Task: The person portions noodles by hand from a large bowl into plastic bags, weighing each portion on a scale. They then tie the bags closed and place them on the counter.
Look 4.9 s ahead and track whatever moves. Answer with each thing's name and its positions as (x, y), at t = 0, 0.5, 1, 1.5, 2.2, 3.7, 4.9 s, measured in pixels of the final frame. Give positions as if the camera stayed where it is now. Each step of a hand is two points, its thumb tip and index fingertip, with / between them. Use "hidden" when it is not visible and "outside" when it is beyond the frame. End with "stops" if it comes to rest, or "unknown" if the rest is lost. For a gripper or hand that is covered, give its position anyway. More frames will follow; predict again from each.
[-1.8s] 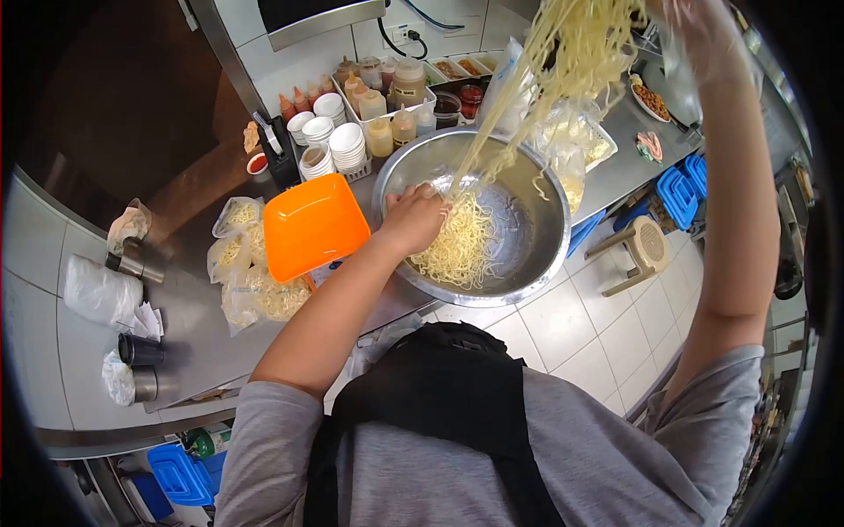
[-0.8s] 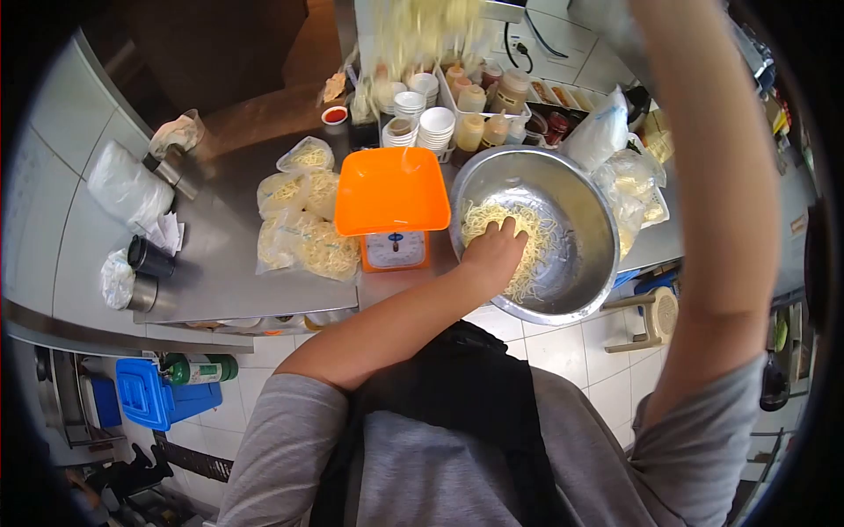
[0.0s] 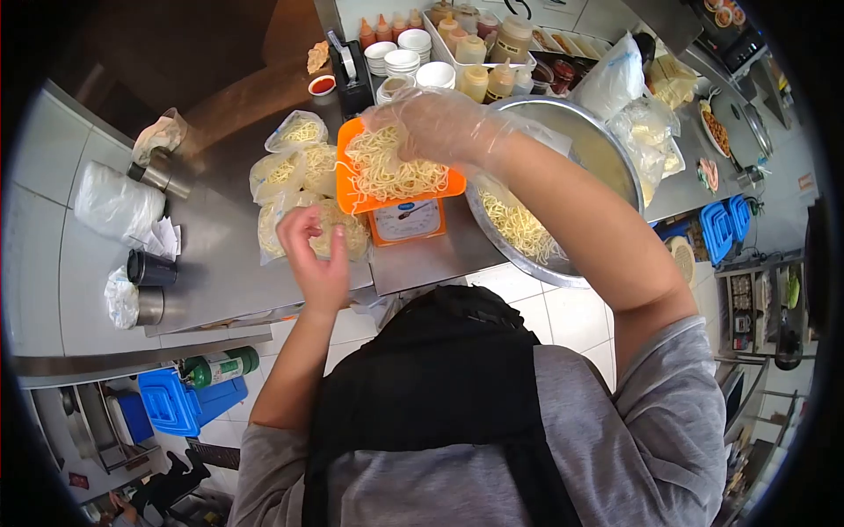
bunch of yellow noodles: (390, 166) (392, 164) (415, 154) (420, 158) (383, 146) stops
clear plastic bag: hidden hidden hidden hidden hidden (638, 78) (542, 167)
left hand: (348, 227)/(336, 209) (359, 216)/(371, 221) (415, 125)/(383, 93) (424, 142)/(405, 112) (428, 204)/(466, 124) (643, 75)/(647, 72) (547, 114)/(533, 114)
right hand: (404, 152)/(376, 118) (402, 155)/(387, 122) outside unknown

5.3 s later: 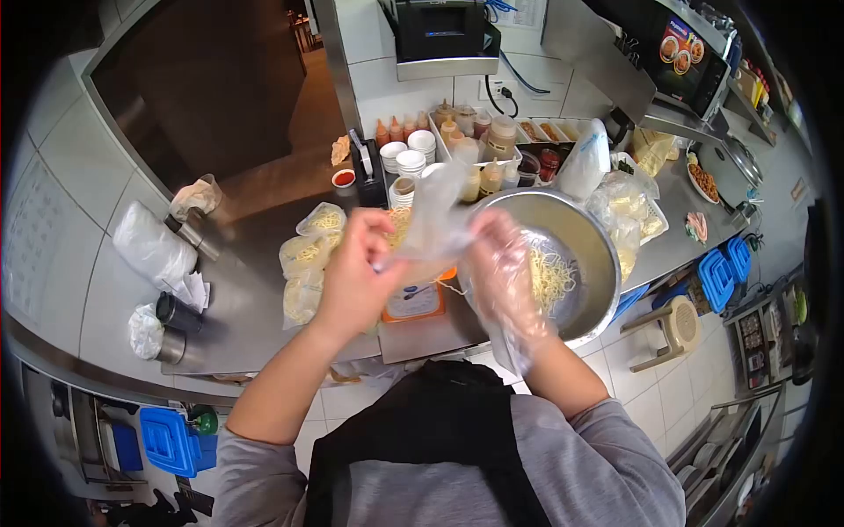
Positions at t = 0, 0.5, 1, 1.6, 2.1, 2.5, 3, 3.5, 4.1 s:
bunch of yellow noodles: (400, 227) (400, 227) (400, 227) (380, 248) (413, 225) (487, 202) (570, 256) (565, 240) (532, 185)
clear plastic bag: (433, 224) (308, 294) (335, 176) (392, 192) (410, 190) (481, 173) (578, 231) (577, 233) (542, 167)
left hand: (409, 257)/(386, 232) (313, 258)/(289, 226) (320, 180)/(327, 167) (373, 205)/(394, 186) (381, 226)/(419, 199) (476, 214)/(510, 161) (573, 218)/(583, 212) (574, 197)/(589, 180) (507, 127)/(510, 90)
right hand: (459, 238)/(468, 222) (345, 326)/(330, 282) (382, 247)/(398, 188) (393, 262)/(385, 224) (413, 198)/(408, 188) (486, 183)/(485, 171) (576, 238)/(578, 233) (564, 255)/(590, 202) (603, 124)/(601, 94)

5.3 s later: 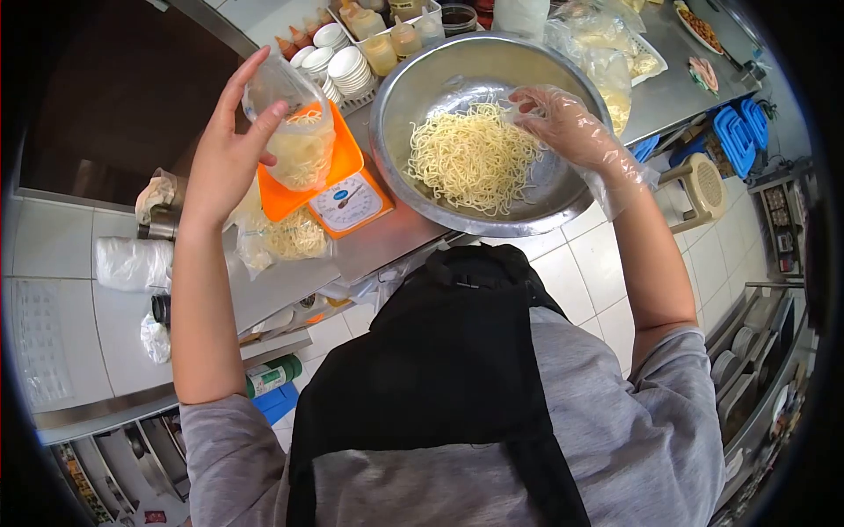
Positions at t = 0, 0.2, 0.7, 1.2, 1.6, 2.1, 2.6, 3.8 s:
bunch of yellow noodles: (301, 150) (302, 137) (550, 16) (610, 105) (611, 102) stops
clear plastic bag: (291, 126) (297, 117) outside (616, 94) (597, 77) (614, 93) stops
bunch of yellow noodles: hidden hidden hidden hidden hidden (448, 155) (431, 14) (141, 92)
left hand: (282, 98)/(270, 48) (300, 142)/(298, 75) (505, 13)/outside (501, 162)/(494, 110) (446, 190)/(426, 156) (437, 202)/(416, 177) (476, 116)/(394, 53) (424, 159)/(426, 122)
right hand: (519, 118)/(517, 94) (533, 122)/(533, 100) (563, 121)/(604, 37) (640, 108)/(639, 100) (599, 98)/(606, 68) (435, 142)/(446, 119) outside unknown

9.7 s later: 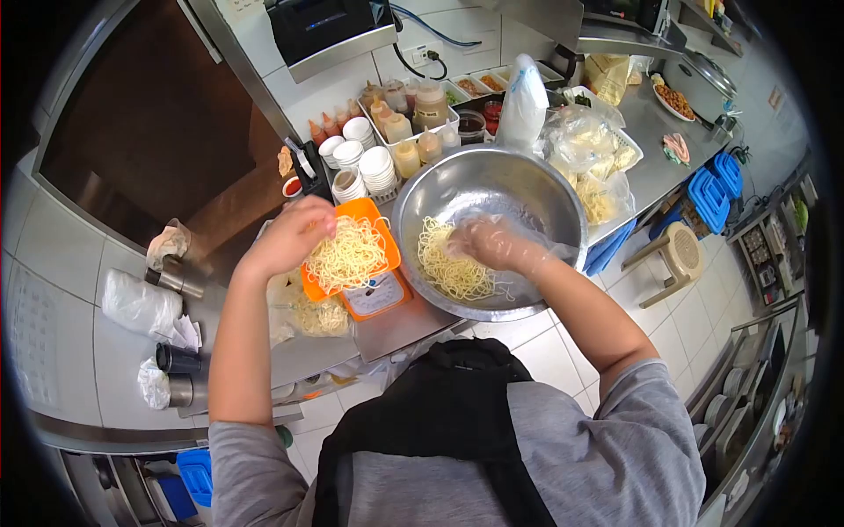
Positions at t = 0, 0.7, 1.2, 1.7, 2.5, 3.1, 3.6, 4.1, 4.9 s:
bunch of yellow noodles: (347, 253) (347, 253) (347, 253) (347, 253) (347, 253) (347, 253) (330, 254) (367, 184) (471, 213)
clear plastic bag: hidden (531, 56) (513, 61) (431, 107) (349, 220) (260, 247) (321, 182) (349, 159) (473, 196)
left hand: (331, 226)/(330, 228) (290, 243)/(289, 222) (455, 175)/(461, 122) (434, 93)/(419, 78) (336, 259)/(321, 240) (227, 265)/(234, 247) (299, 201)/(303, 181) (330, 209)/(348, 157) (444, 188)/(461, 149)
right hand: (456, 247)/(452, 232) (555, 14)/(556, 10) outside (431, 105)/(430, 61) (358, 188)/(364, 154) (306, 288)/(284, 226) (341, 261)/(325, 243) (347, 156)/(343, 149) (484, 171)/(491, 166)

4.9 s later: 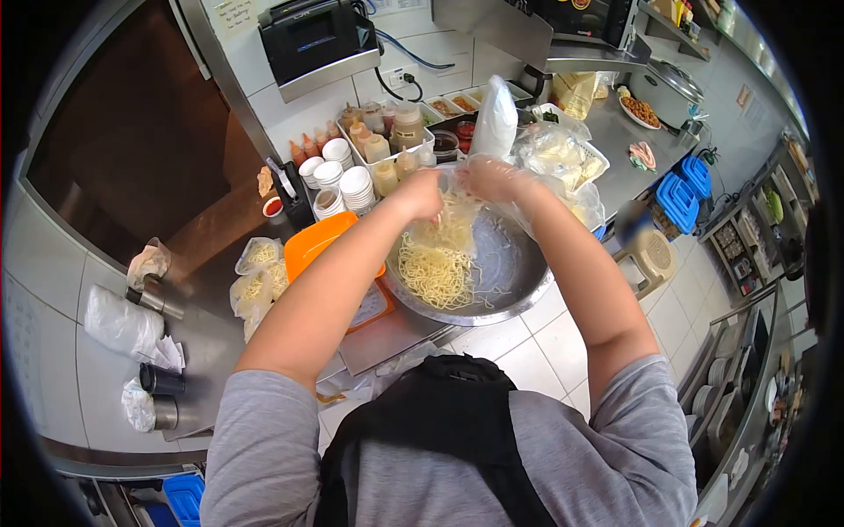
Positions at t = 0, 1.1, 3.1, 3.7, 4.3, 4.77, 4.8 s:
bunch of yellow noodles: (448, 227) (483, 213) (555, 211) hidden hidden hidden hidden
clear plastic bag: (450, 211) (487, 193) (560, 212) stops
bunch of yellow noodles: (435, 270) (435, 270) (423, 277) (429, 196) (313, 263) (322, 265) (322, 265)
left hand: (424, 202)/(439, 166) (480, 164)/(475, 130) (423, 300)/(394, 280) (276, 286)/(260, 272) (275, 255)/(283, 244) (346, 330)/(346, 319) (353, 328)/(352, 316)
right hand: (461, 186)/(467, 182) (507, 83)/(489, 49) (416, 277)/(411, 268) (419, 196)/(416, 180) (325, 269)/(303, 245) (366, 227)/(347, 207) (374, 219)/(358, 200)

